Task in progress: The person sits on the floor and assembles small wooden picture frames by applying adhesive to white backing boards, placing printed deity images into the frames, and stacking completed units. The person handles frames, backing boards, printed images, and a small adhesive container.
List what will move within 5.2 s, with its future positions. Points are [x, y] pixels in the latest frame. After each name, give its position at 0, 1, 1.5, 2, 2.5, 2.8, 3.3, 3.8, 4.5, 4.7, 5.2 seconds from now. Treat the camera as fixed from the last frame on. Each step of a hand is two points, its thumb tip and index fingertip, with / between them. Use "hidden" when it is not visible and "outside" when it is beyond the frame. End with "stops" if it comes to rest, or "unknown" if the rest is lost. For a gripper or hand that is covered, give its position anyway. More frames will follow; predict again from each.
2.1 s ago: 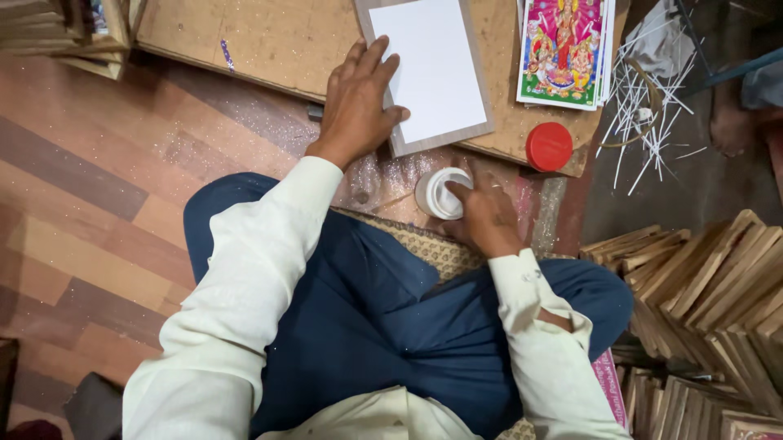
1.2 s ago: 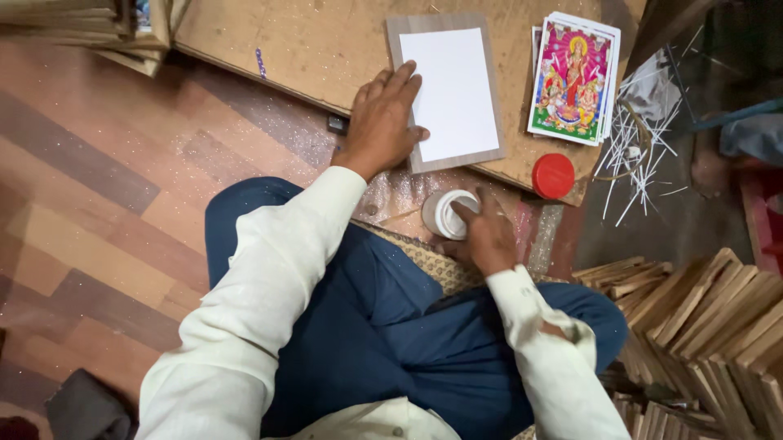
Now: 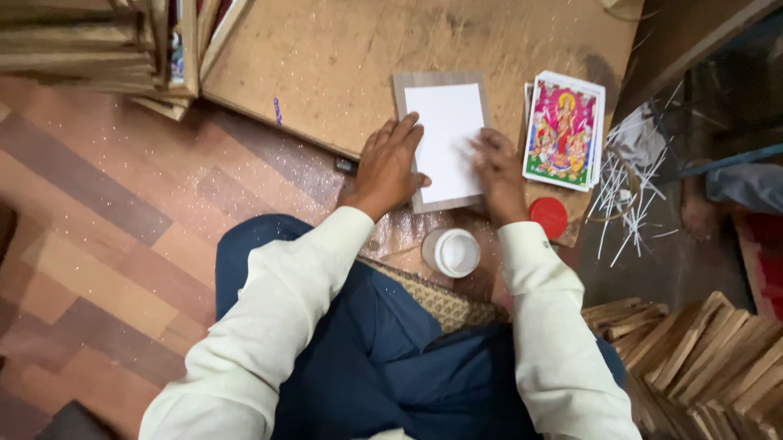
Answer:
left hand: [425, 185]/[420, 130] [427, 183]/[420, 151] [429, 180]/[421, 144] [420, 187]/[418, 128] [420, 183]/[416, 109] [421, 167]/[417, 115] [418, 174]/[414, 114] [420, 178]/[413, 114] [422, 179]/[416, 116] [422, 179]/[416, 118] [395, 167]/[377, 137]
right hand: [473, 152]/[466, 138] [427, 114]/[422, 98] [499, 112]/[495, 92] [479, 151]/[479, 133] [430, 167]/[424, 148] [455, 197]/[450, 183] [462, 206]/[462, 189] [484, 206]/[488, 189] [460, 117]/[454, 100] [467, 189]/[485, 152] [444, 222]/[465, 173]

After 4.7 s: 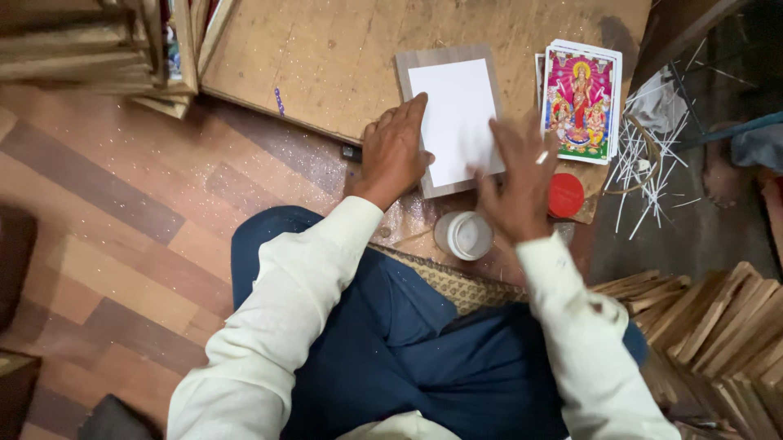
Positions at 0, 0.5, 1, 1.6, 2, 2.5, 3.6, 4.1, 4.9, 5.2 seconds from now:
wooden frame with wood-grain back: [453, 120] [447, 117] [436, 105] [428, 116] [430, 113] [445, 124] stops
colorful deity print: [455, 122] [448, 126] [470, 128] [608, 86] [511, 75] [455, 125] [447, 125] stops
left hand: [429, 159]/[420, 95] [401, 147]/[381, 117] [395, 137]/[399, 138] [479, 167]/[472, 137] [389, 164]/[382, 155] [406, 144]/[406, 128] [427, 154]/[428, 119] [427, 155]/[425, 115] [440, 168]/[427, 113] [441, 169]/[427, 116]
right hand: [476, 167]/[493, 127] [453, 202]/[473, 150] [502, 167]/[512, 148] [586, 156]/[630, 136] [515, 144]/[557, 115] [475, 168]/[489, 156] [451, 174]/[511, 161] [451, 172]/[509, 158] [515, 179]/[566, 151] [492, 190]/[539, 148]

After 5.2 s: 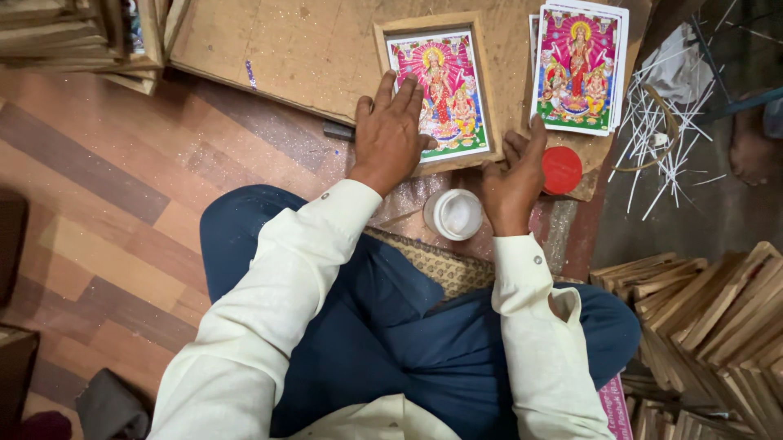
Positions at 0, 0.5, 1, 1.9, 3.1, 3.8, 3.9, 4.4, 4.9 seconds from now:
left hand: [432, 144]/[416, 87] [434, 143]/[418, 86] [419, 132]/[418, 89] [451, 89]/[441, 40] [425, 120]/[406, 46] [475, 147]/[463, 72] [476, 147]/[465, 65] [401, 158]/[442, 55] [435, 167]/[439, 154]
right hand: [488, 166]/[538, 118] [489, 164]/[538, 119] [427, 148]/[494, 81] [422, 150]/[500, 71] [457, 160]/[519, 91] [464, 167]/[517, 109] [459, 169]/[516, 109] [466, 163]/[517, 105] [467, 144]/[518, 90]

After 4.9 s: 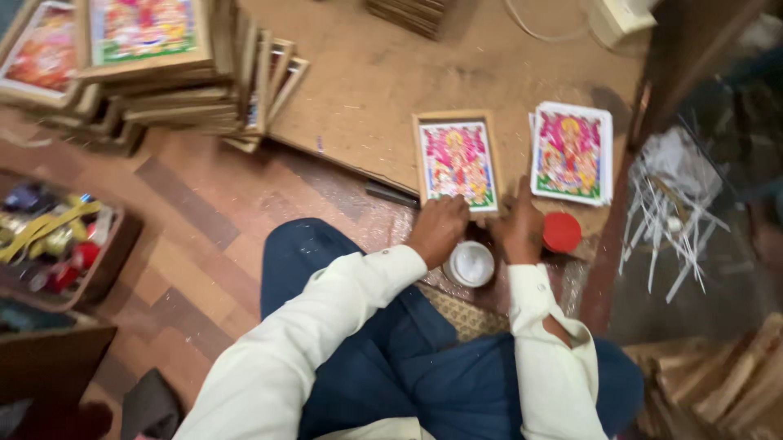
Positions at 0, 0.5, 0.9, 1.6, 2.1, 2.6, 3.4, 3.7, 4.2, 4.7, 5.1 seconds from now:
wooden frame with wood-grain back: [458, 165] outside outside [162, 15] [178, 32] [178, 32] [178, 32] [178, 32] hidden hidden hidden
colorful deity print: [459, 165] outside outside [163, 13] [182, 28] [182, 28] [182, 28] [182, 28] hidden hidden hidden
wooden frame with plain tan back: hidden outside outside [429, 24] [437, 78] [427, 153] stops
colorful deity print: [569, 154] [569, 154] [569, 154] [569, 154] [572, 154] [535, 133] [495, 116] [471, 116] [417, 150] [434, 161] [433, 155]
colorful deity print: hidden hidden hidden hidden hidden hidden [499, 114] [600, 113] [542, 147] stops
left hand: [457, 232]/[461, 222] [266, 96]/[275, 78] [154, 69]/[148, 27] unknown
right hand: [485, 217]/[528, 176] [523, 178]/[562, 156] [511, 189]/[543, 165] [569, 202]/[617, 178] [534, 195]/[551, 169] [543, 173]/[590, 150] [538, 183]/[601, 154] [590, 178]/[667, 161] [525, 189]/[554, 150] [465, 174]/[459, 159] [463, 170]/[451, 156]

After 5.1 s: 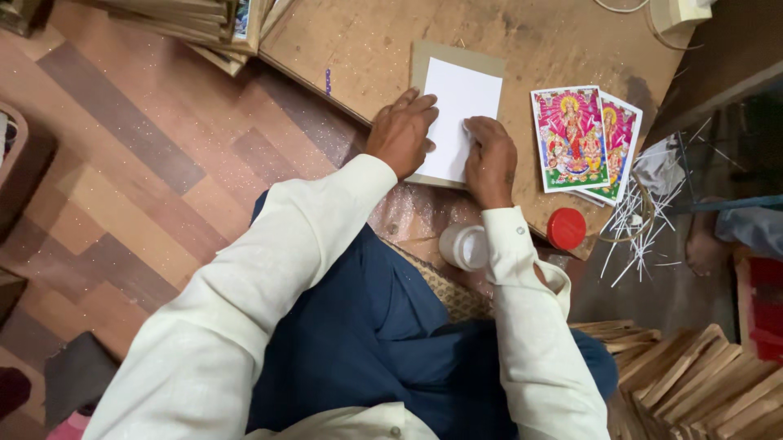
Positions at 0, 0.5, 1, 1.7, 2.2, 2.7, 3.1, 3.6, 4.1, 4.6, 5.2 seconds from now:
left hand: [427, 145]/[433, 116] [425, 157]/[435, 107] [425, 158]/[432, 107] [427, 156]/[432, 111] [430, 155]/[432, 121] [424, 133]/[433, 115] [420, 124]/[439, 80] [412, 132]/[432, 102] [412, 129]/[435, 95] [410, 132]/[429, 100] [413, 127]/[430, 100]
right hand: [479, 141]/[468, 122] [490, 148]/[489, 125] [512, 135]/[505, 109] [517, 106]/[506, 77] [491, 99]/[471, 70] [488, 118]/[459, 88] [454, 148]/[434, 127] [500, 165]/[491, 132] [413, 197]/[423, 168] [472, 191]/[478, 172] [468, 191]/[487, 170]

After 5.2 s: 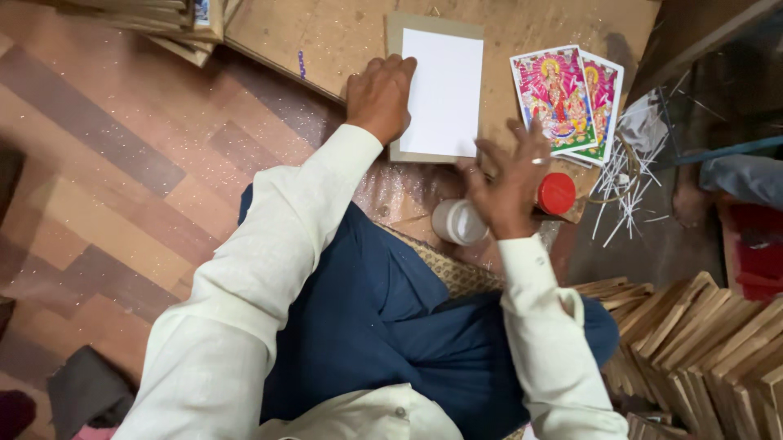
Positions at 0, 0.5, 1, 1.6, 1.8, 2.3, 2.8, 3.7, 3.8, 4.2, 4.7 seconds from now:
wooden frame with plain tan back: [436, 89] [433, 89] [424, 75] [424, 92] stops
colorful deity print: [440, 93] [474, 108] [600, 106] [475, 74] [445, 76] [427, 102] [428, 99] [422, 94] stops
left hand: [394, 104]/[409, 74] [400, 123]/[385, 110] [442, 141]/[446, 131] [380, 113]/[370, 97] [367, 94]/[358, 81] [356, 64]/[350, 53] [412, 111]/[410, 78] [408, 120]/[412, 76] [408, 121]/[411, 76] [419, 131]/[413, 76] [419, 130]/[412, 77]
right hand: [455, 164]/[473, 141] [490, 150]/[499, 139] [612, 162]/[612, 140] [511, 124]/[498, 112] [477, 124]/[468, 124] [448, 142]/[451, 154] [445, 143]/[445, 157] [438, 150]/[439, 149] [449, 157]/[454, 152] [462, 171]/[487, 131] [441, 175]/[471, 129]

